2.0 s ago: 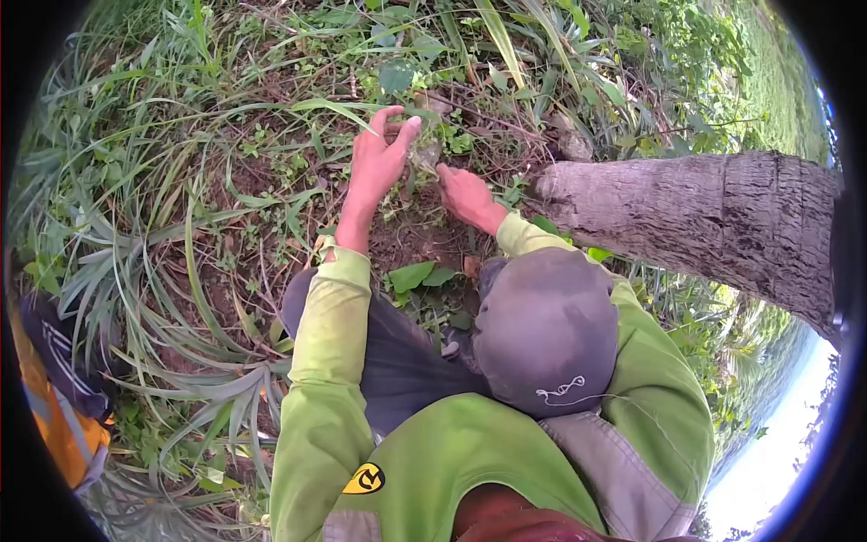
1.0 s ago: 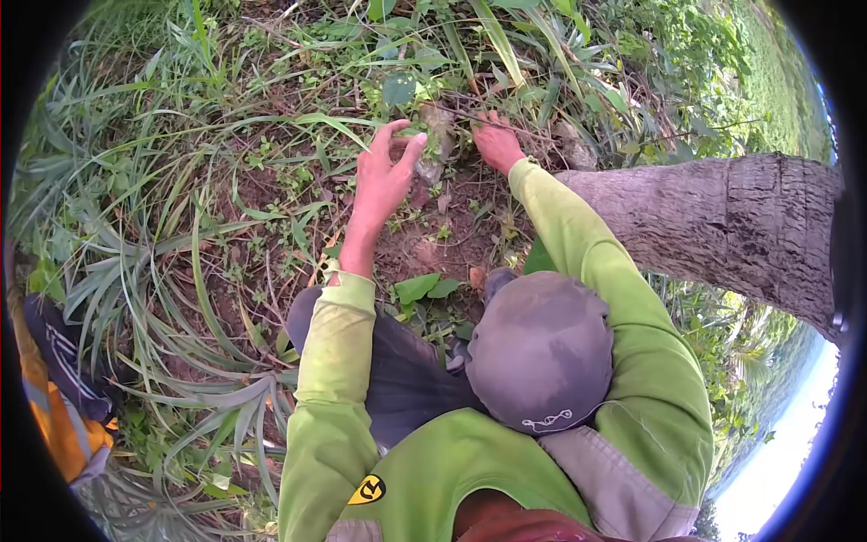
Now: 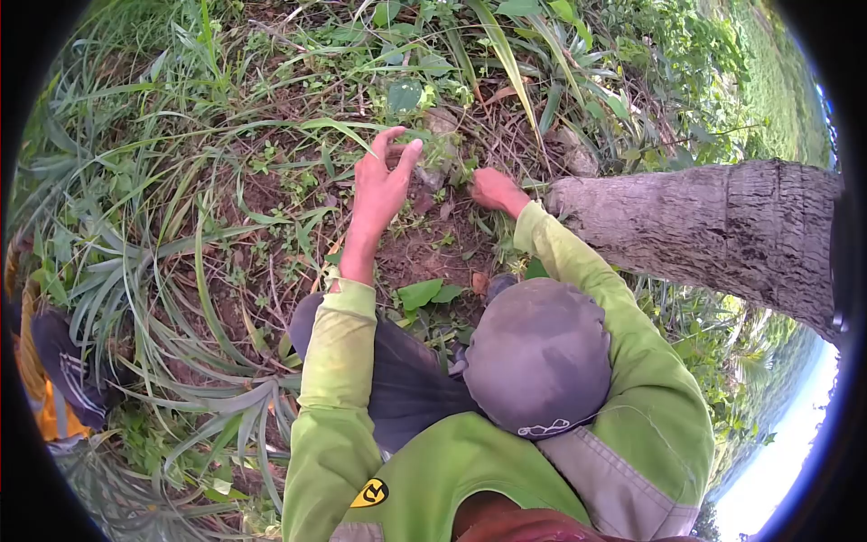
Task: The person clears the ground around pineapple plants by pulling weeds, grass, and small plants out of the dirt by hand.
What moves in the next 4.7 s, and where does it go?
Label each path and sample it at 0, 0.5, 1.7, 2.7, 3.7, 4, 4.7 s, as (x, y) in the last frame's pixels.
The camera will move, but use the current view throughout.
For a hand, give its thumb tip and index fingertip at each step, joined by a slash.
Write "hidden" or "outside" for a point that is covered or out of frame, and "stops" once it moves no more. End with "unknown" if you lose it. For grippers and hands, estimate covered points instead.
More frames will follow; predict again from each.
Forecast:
left hand: (419, 144)/(402, 131) (417, 146)/(401, 132) (410, 150)/(395, 136) (401, 150)/(383, 137) (382, 168)/(360, 160) (377, 183)/(353, 172) (328, 201)/(300, 190)
right hand: (473, 191)/(477, 190) (593, 315)/(601, 294) (459, 146)/(479, 133) (462, 221)/(479, 187) (514, 231)/(517, 226) (603, 313)/(609, 310) (610, 256)/(622, 207)

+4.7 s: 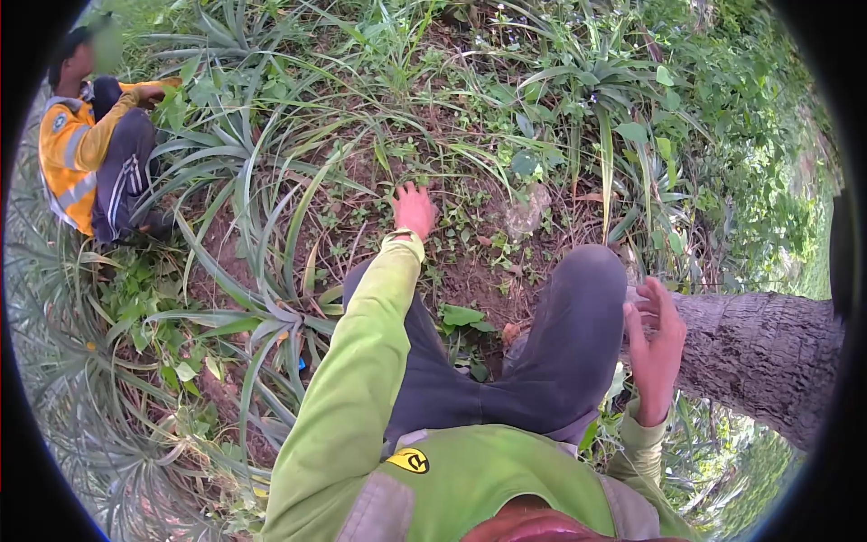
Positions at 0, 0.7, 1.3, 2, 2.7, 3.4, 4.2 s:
broad-bladed grass clump: (398, 65) (398, 65) (398, 65) (398, 65) (398, 65) (425, 68) (408, 59)
left hand: (434, 208)/(417, 187) (415, 206)/(412, 208) (427, 197)/(414, 184) (436, 155)/(406, 139) (430, 123)/(411, 115) (429, 122)/(417, 122) (433, 119)/(424, 123)
right hand: (625, 308)/(643, 282) (450, 236)/(458, 211) (459, 215)/(477, 199) (462, 203)/(485, 179) stops

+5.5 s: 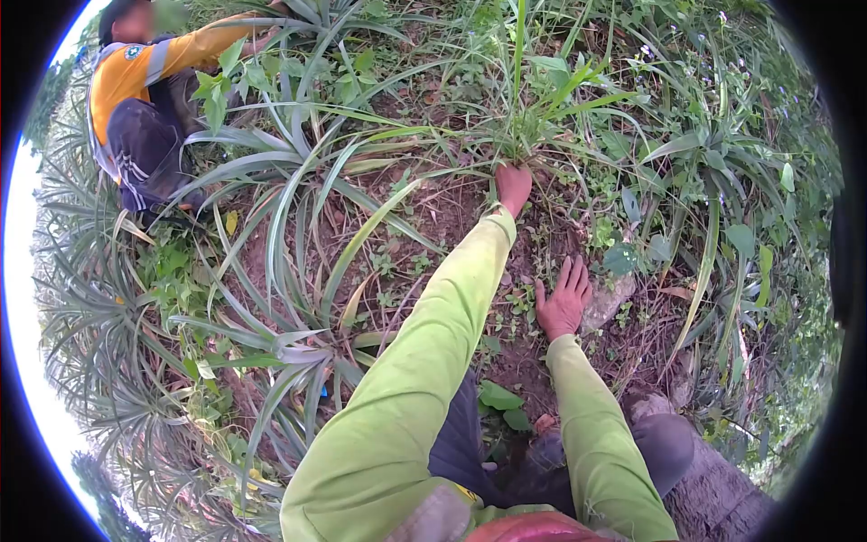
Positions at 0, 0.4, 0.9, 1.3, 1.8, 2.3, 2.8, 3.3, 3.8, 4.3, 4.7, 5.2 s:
broad-bladed grass clump: (522, 111) (532, 117) (530, 123) (525, 125) (458, 179) (378, 199) (352, 194) (355, 182) (358, 191) (318, 198) (445, 223) (511, 475)
slender grass tuft: hidden hidden hidden hidden hidden (494, 89) (494, 89) (433, 97) (523, 151) (742, 128) (589, 215) (599, 223)
left hand: (521, 163)/(518, 161) (520, 166)/(518, 165) (516, 167)/(515, 162) (513, 153)/(512, 156) (488, 194)/(489, 187) (431, 200)/(416, 195) (416, 217)/(407, 213) (421, 220)/(415, 222) (424, 224)/(414, 220) (433, 218)/(425, 221) (514, 218)/(508, 207) (553, 257)/(555, 227)
right hand: (539, 281)/(572, 256) (538, 282)/(572, 259) (539, 279)/(573, 255) (537, 284)/(571, 261) (538, 285)/(570, 261) (539, 283)/(572, 259) (465, 170)/(497, 143) (445, 138)/(446, 128) (529, 198)/(519, 210) (669, 177)/(636, 181) (555, 230)/(553, 211) (519, 271)/(541, 245)

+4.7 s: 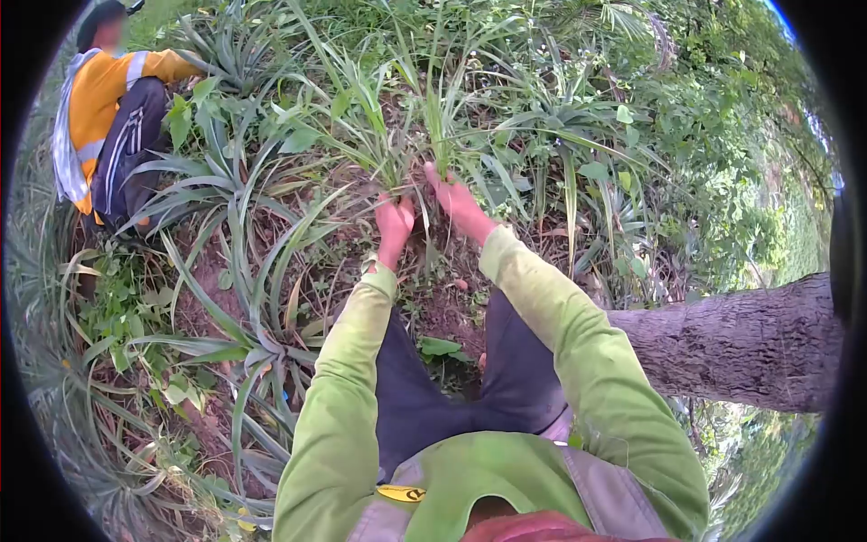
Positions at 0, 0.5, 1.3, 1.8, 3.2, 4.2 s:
broad-bladed grass clump: (375, 142) (425, 133) (594, 385) hidden hidden hidden
slender grass tuft: (439, 125) (445, 128) (601, 373) hidden hidden hidden
left hand: (406, 189)/(401, 185) (438, 196)/(435, 182) (437, 253)/(430, 228) (409, 241)/(396, 225) (382, 229)/(381, 225) (438, 242)/(431, 235)
right hand: (432, 165)/(429, 164) (416, 191)/(427, 180) (575, 437)/(578, 426) (604, 438)/(615, 433) (407, 253)/(423, 260) (552, 399)/(555, 394)

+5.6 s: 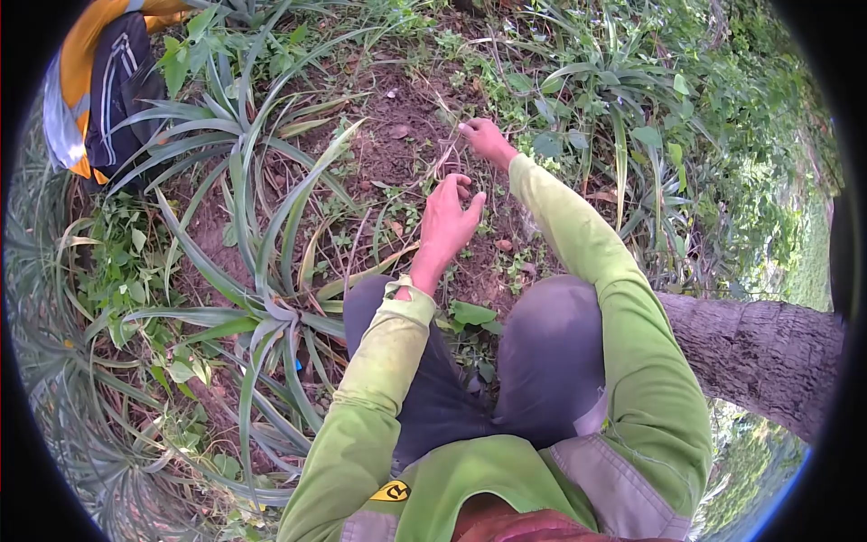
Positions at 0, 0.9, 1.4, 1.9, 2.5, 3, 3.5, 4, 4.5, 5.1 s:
thin dry stem: (448, 146) (456, 130) (463, 100) (487, 96) (481, 122) (473, 90) (469, 92) (458, 92) (529, 225) hidden
left hand: (481, 196)/(464, 182) (474, 189)/(457, 178) (478, 188)/(462, 178) (476, 178)/(460, 169) (478, 165)/(465, 163) (475, 169)/(461, 165) (451, 144)/(451, 149) (454, 89)/(460, 90) (515, 200)/(510, 203) (528, 229)/(513, 218)
right hand: (455, 129)/(458, 135) (458, 98)/(457, 106) (460, 95)/(462, 102) (488, 99)/(488, 114) (466, 107)/(467, 117) (470, 89)/(472, 104) (467, 90)/(473, 102) (458, 109)/(457, 115) (535, 239)/(532, 254) (595, 449)/(600, 454)

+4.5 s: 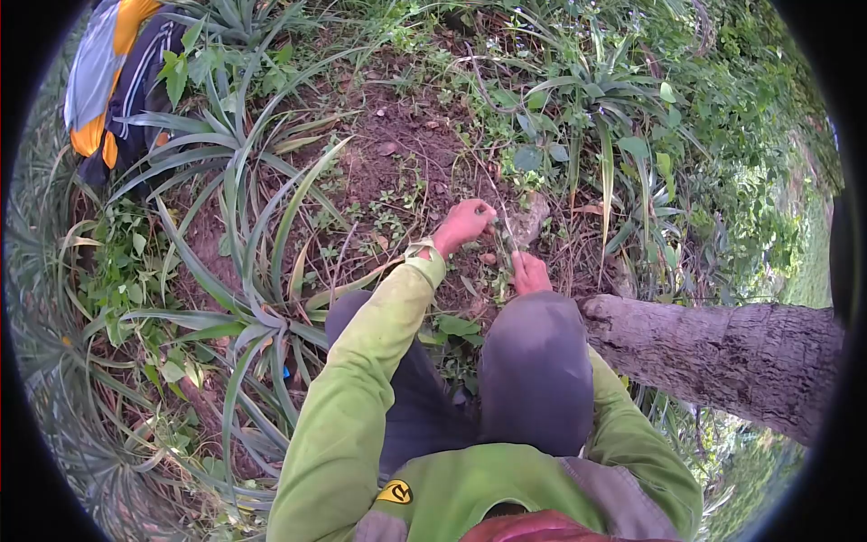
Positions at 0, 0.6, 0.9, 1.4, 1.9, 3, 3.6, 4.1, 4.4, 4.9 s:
left hand: (495, 213)/(492, 216) (506, 240)/(493, 230) (495, 239)/(483, 227) (456, 222)/(437, 213) (477, 229)/(454, 220) (482, 219)/(458, 210) (474, 209)/(455, 197) (473, 204)/(451, 192) (469, 197)/(447, 189) (484, 200)/(460, 191)
right hand: (515, 251)/(514, 266) (585, 462)/(590, 468) (570, 356)/(568, 347) (427, 198)/(419, 179) (398, 245)/(395, 234) (359, 224)/(348, 219) (339, 230)/(327, 224) (313, 234)/(310, 214) (334, 245)/(329, 240) (335, 270)/(329, 246)

